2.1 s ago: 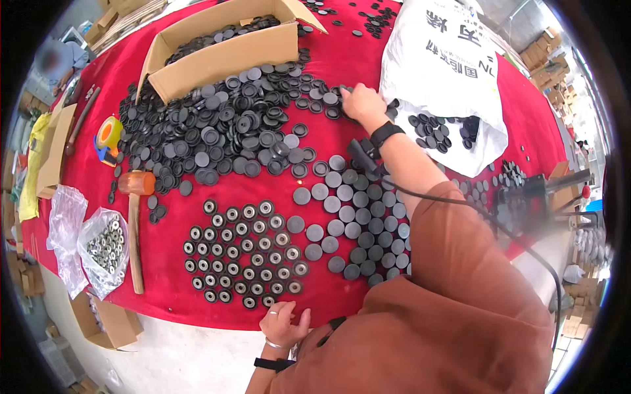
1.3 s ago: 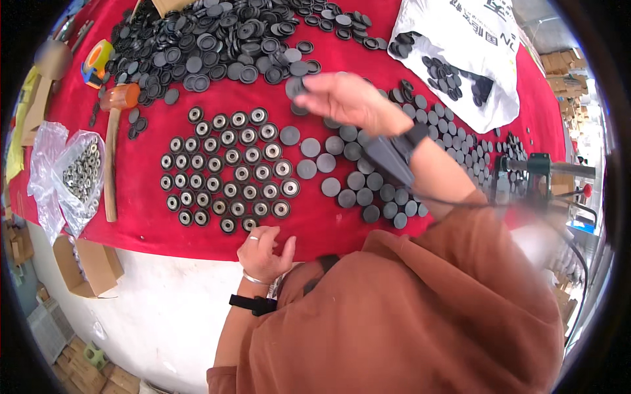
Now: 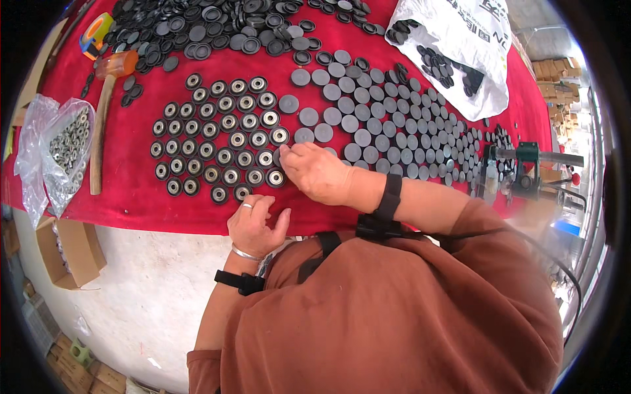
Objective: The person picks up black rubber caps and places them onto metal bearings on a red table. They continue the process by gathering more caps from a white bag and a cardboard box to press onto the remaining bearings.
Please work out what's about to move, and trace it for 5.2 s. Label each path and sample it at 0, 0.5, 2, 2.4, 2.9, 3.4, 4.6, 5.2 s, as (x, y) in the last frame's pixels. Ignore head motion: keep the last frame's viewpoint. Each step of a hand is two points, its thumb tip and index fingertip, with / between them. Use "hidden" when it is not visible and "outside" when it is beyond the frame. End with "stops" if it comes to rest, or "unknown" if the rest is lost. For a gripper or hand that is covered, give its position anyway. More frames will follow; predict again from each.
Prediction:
black rubber cap: (281, 158) (286, 155) (309, 154) stops
black rubber cap: hidden hidden (255, 4) (270, 122) (274, 132) hidden (289, 136) (289, 136)
black rubber cap: hidden hidden hidden hidden hidden hidden (280, 72) (269, 85)
right hand: (298, 181)/(286, 164) (309, 176)/(292, 158) (258, 13)/(263, 4) (281, 134)/(276, 121) (295, 156)/(279, 136) (294, 138)/(298, 132) (277, 72)/(278, 69) (276, 94)/(272, 84)

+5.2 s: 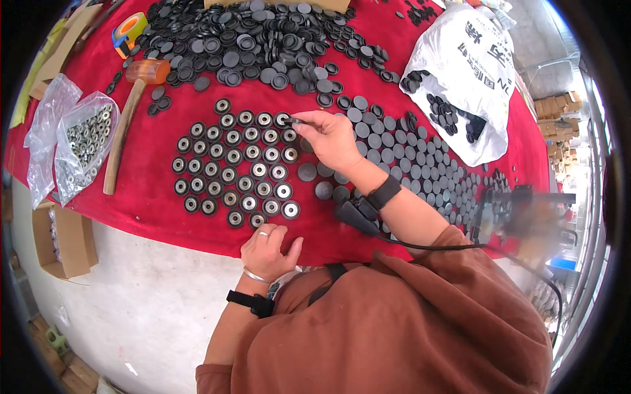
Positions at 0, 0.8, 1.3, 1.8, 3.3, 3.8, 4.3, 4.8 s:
black rubber cap: (294, 121) (297, 128) (289, 132) (305, 133) hidden hidden hidden hidden
black rubber cap: hidden hidden hidden hidden hidden (293, 41) (292, 62) (292, 160)
right hand: (299, 131)/(296, 121) (301, 138)/(298, 128) (297, 159)/(290, 136) (310, 156)/(305, 134) (305, 9)/outside (291, 46)/(293, 41) (288, 62)/(293, 60) (297, 170)/(292, 157)

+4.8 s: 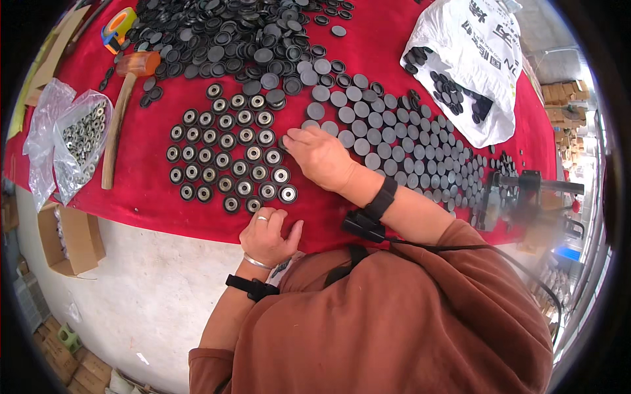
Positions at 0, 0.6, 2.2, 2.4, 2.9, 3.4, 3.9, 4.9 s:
black rubber cap: hidden hidden hidden hidden (290, 25) (276, 91) (275, 100) hidden
right hand: (293, 152)/(287, 139) (294, 164)/(289, 144) (291, 20)/(298, 18) (295, 14)/(296, 17) (287, 27)/(298, 19) (283, 97)/(281, 82) (286, 120)/(277, 100) (248, 11)/outside

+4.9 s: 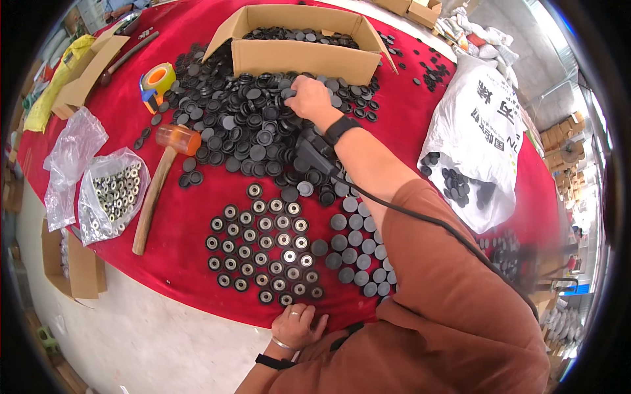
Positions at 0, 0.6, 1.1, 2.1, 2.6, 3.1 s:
black rubber cap: (289, 94) (308, 198) (292, 205) (298, 212) stops
right hand: (286, 104)/(295, 90) (310, 202)/(308, 196) (300, 219)/(293, 204) (304, 232)/(297, 213) (308, 162)/(325, 133) (376, 62)/(362, 70)

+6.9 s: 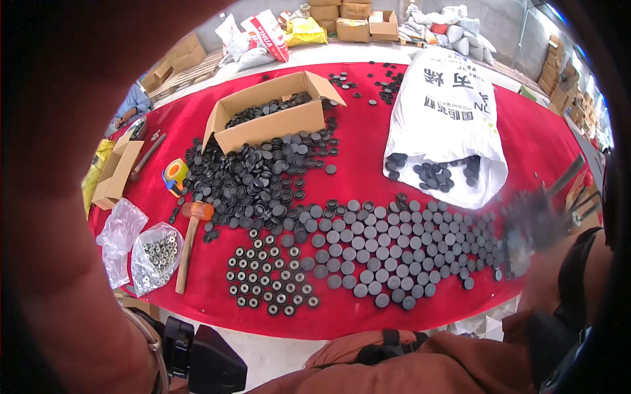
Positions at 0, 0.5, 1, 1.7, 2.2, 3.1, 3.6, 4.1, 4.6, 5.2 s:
handful of black rubber caps: (434, 175) (434, 175) (434, 175) (434, 175) (433, 176) (414, 158) (416, 165) (355, 179) hidden hidden
white woven bag: (444, 123) (444, 123) (444, 123) (444, 123) (451, 142) (444, 136) stops

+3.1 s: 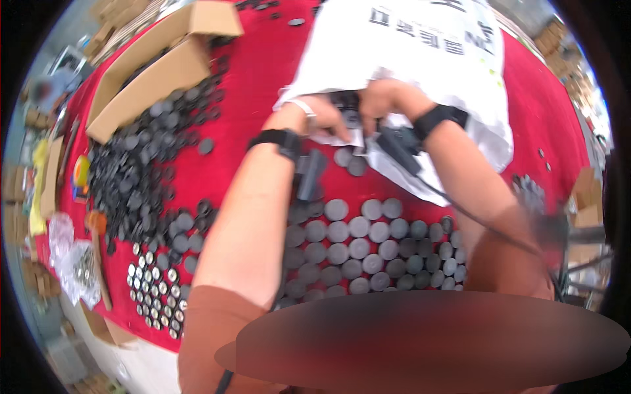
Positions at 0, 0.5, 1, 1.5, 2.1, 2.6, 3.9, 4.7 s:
handful of black rubber caps: (347, 106) (339, 130) (232, 160) hidden hidden hidden hidden hidden
black rubber cap: hidden hidden hidden hidden (203, 133) (199, 219) (172, 262) (164, 249)
left hand: (347, 144)/(346, 114) (340, 138)/(328, 111) (209, 173)/(206, 134) (162, 193)/(161, 169) (156, 232)/(146, 214) (173, 187)/(175, 170) (125, 257)/(130, 251) (134, 272)/(130, 269)
right hand: (376, 136)/(372, 119) (348, 164)/(335, 131) (284, 159)/(283, 122) (223, 158)/(232, 154) (199, 144)/(210, 129) (190, 225)/(199, 213) (170, 267)/(176, 262) (174, 269)/(164, 250)

